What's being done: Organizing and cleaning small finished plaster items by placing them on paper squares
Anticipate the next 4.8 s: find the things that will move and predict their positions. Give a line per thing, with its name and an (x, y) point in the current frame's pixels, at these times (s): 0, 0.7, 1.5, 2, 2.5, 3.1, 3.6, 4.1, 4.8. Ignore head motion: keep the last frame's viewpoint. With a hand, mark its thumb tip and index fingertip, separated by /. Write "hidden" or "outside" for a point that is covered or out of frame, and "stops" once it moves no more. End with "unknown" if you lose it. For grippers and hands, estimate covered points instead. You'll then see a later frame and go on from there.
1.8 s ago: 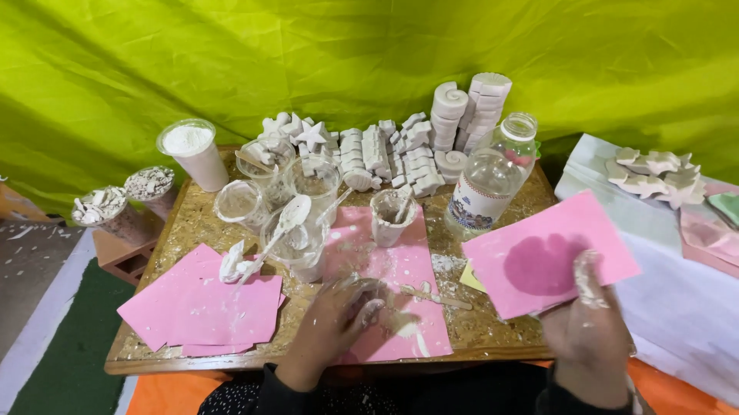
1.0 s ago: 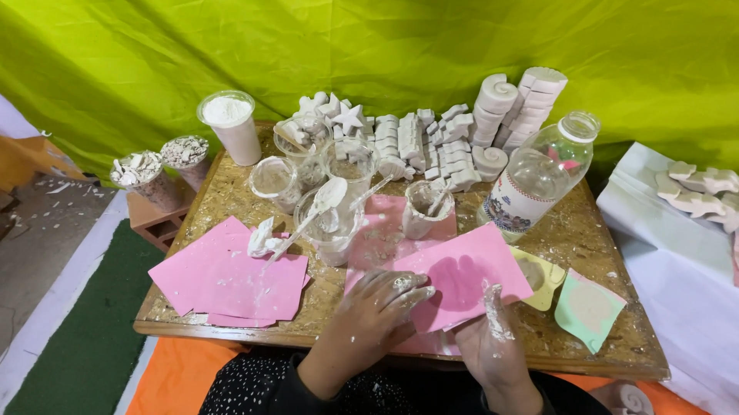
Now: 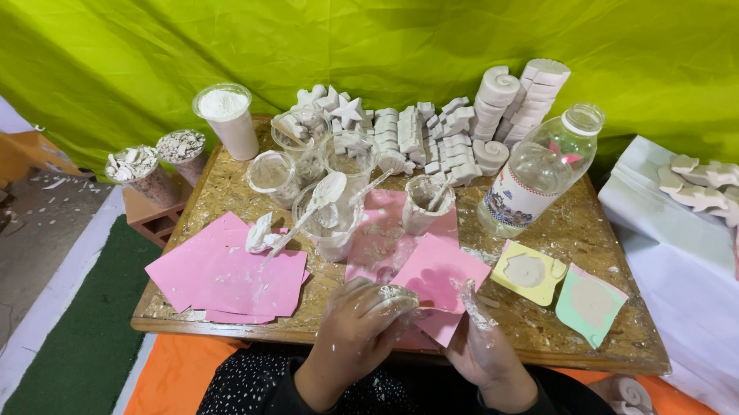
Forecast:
pink paper square with a wet stain: (440, 276) (438, 285) (446, 306) (395, 311) (141, 240) (211, 256) stops
pink silicone mold: (440, 324) (434, 327) (438, 294) (445, 291) (452, 290) (458, 287) (453, 286) (435, 289) (433, 297)
white plaster fish: hidden hidden (433, 287) (444, 286) (450, 287) (456, 284) (450, 285) (433, 291) (433, 298)
left hand: (411, 312)/(409, 301) (397, 305)/(396, 298) (372, 314)/(348, 295) (315, 286)/(314, 283) (59, 282)/(62, 296) (136, 251)/(113, 243) (404, 296)/(397, 258) (414, 288)/(414, 283) (408, 289)/(397, 290)
right hand: (465, 283)/(426, 273) (469, 293)/(408, 296) (476, 320)/(440, 280) (495, 336)/(430, 301) (481, 280)/(449, 263) (484, 275)/(455, 259) (479, 275)/(482, 260) (452, 279)/(447, 271) (452, 278)/(451, 278)

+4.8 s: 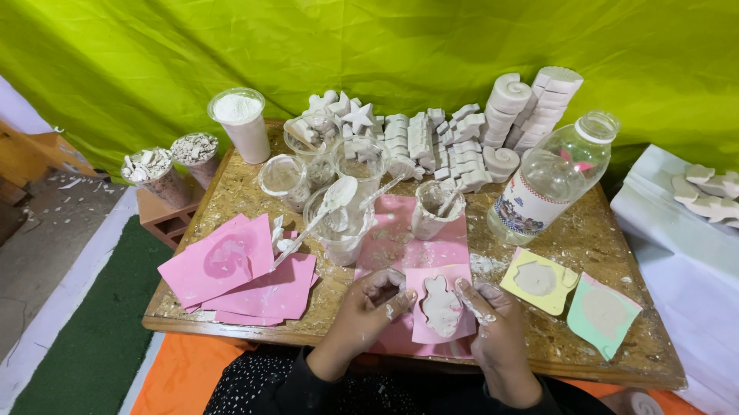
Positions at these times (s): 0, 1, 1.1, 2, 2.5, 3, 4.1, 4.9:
pink silicone mold: (440, 304) (417, 282) (419, 282) (423, 286) (422, 286) (424, 287) (432, 305) (431, 315)
white plaster fish: (440, 305) (415, 286) (418, 285) (427, 301) (424, 304) hidden hidden (425, 339)
left hand: (415, 296)/(404, 297) (393, 277)/(384, 283) (393, 277)/(384, 285) (417, 302)/(395, 267) (411, 303)/(397, 264) (393, 278)/(426, 276) (403, 284)/(414, 307) (403, 285)/(450, 303)
right hand: (459, 286)/(459, 286) (441, 299)/(443, 284) (441, 299)/(443, 290) (453, 291)/(450, 291) (451, 291)/(453, 291) (452, 316)/(459, 296) (445, 323)/(450, 302) (451, 336)/(449, 317)

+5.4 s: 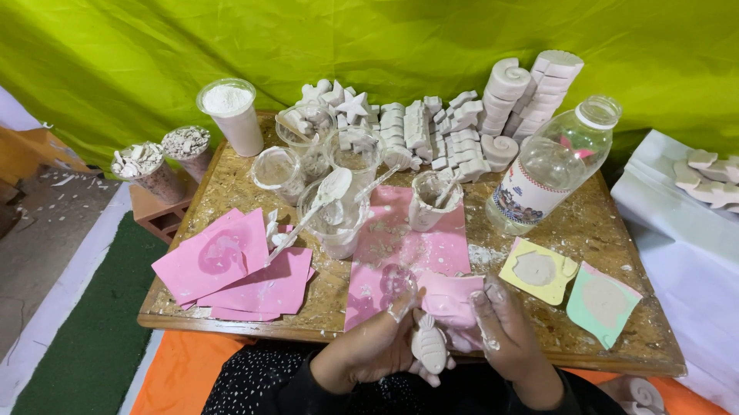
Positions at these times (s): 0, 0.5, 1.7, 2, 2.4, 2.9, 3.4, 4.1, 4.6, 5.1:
pink silicone mold: (451, 303) (493, 258) (493, 252) (456, 252) stops
white plaster fish: (428, 344) (420, 325) (406, 298) (400, 297) (396, 299) (395, 306) (382, 304) stops
left hand: (414, 287)/(462, 315) (402, 276)/(460, 303) (374, 258)/(409, 270) (370, 254)/(421, 252) (376, 258)/(422, 262) (368, 254)/(408, 269) (350, 256)/(391, 258) (349, 253)/(374, 284) (369, 264)/(385, 276) (355, 253)/(386, 283)
right hand: (476, 294)/(466, 304) (530, 251)/(503, 241) (491, 264)/(509, 244) (452, 285)/(463, 242) (423, 327)/(440, 274) (395, 350)/(417, 303) (479, 307)/(484, 281) (496, 307)/(485, 279) (485, 301)/(494, 268) (474, 300)/(473, 279)

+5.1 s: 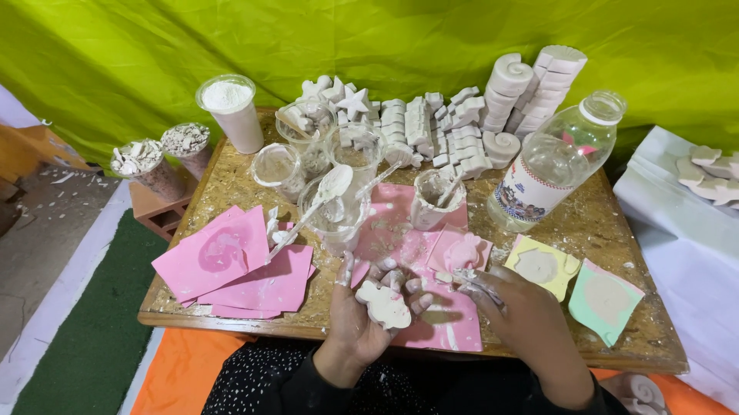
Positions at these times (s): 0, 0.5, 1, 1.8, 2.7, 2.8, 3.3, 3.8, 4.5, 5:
plaster-covered wooden stick: (464, 280) (453, 294) (456, 291) (459, 282) (443, 280) (452, 285) (434, 289) (394, 316) (398, 311) (410, 299)
left hand: (355, 249)/(386, 280) (348, 248)/(382, 272) (349, 248)/(385, 271) (348, 248)/(384, 270) (348, 249)/(384, 268) (349, 249)/(386, 267) (352, 252)/(400, 250) (372, 257)/(395, 265) (379, 268)/(407, 262) (367, 260)/(412, 246)
right hand: (473, 296)/(473, 275) (452, 307)/(461, 303) (452, 305)/(457, 280) (456, 296)/(463, 279) (454, 289)/(468, 268) (460, 284)/(466, 266) (443, 309)/(441, 296) (415, 330)/(416, 316) (421, 323)/(425, 309) (431, 313)/(432, 299)

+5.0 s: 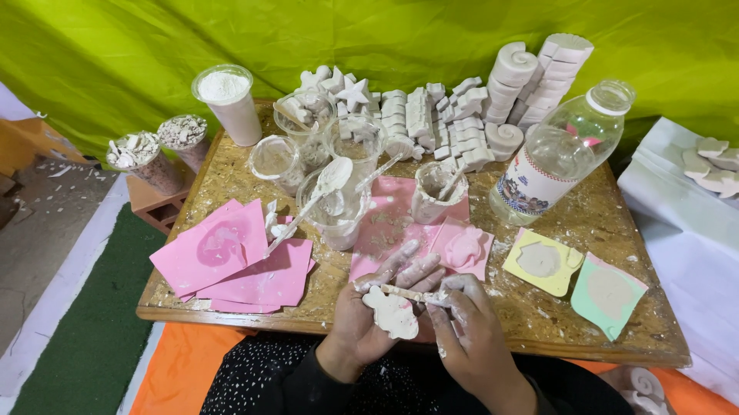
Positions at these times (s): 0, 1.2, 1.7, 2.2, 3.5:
white plaster fish: (391, 312) (381, 299) (376, 296) (383, 302) (594, 232)
plaster-covered wooden stick: (412, 295) (396, 317) (443, 263) hidden (442, 289)
left hand: (369, 255)/(415, 241) (361, 254)/(394, 235) (359, 260)/(382, 233) (361, 255)/(392, 243) (383, 267)/(406, 252)
right hand: (434, 309)/(435, 295) (423, 328)/(421, 315) (457, 283)/(459, 273) (394, 355)/(397, 305) (619, 256)/(628, 230)

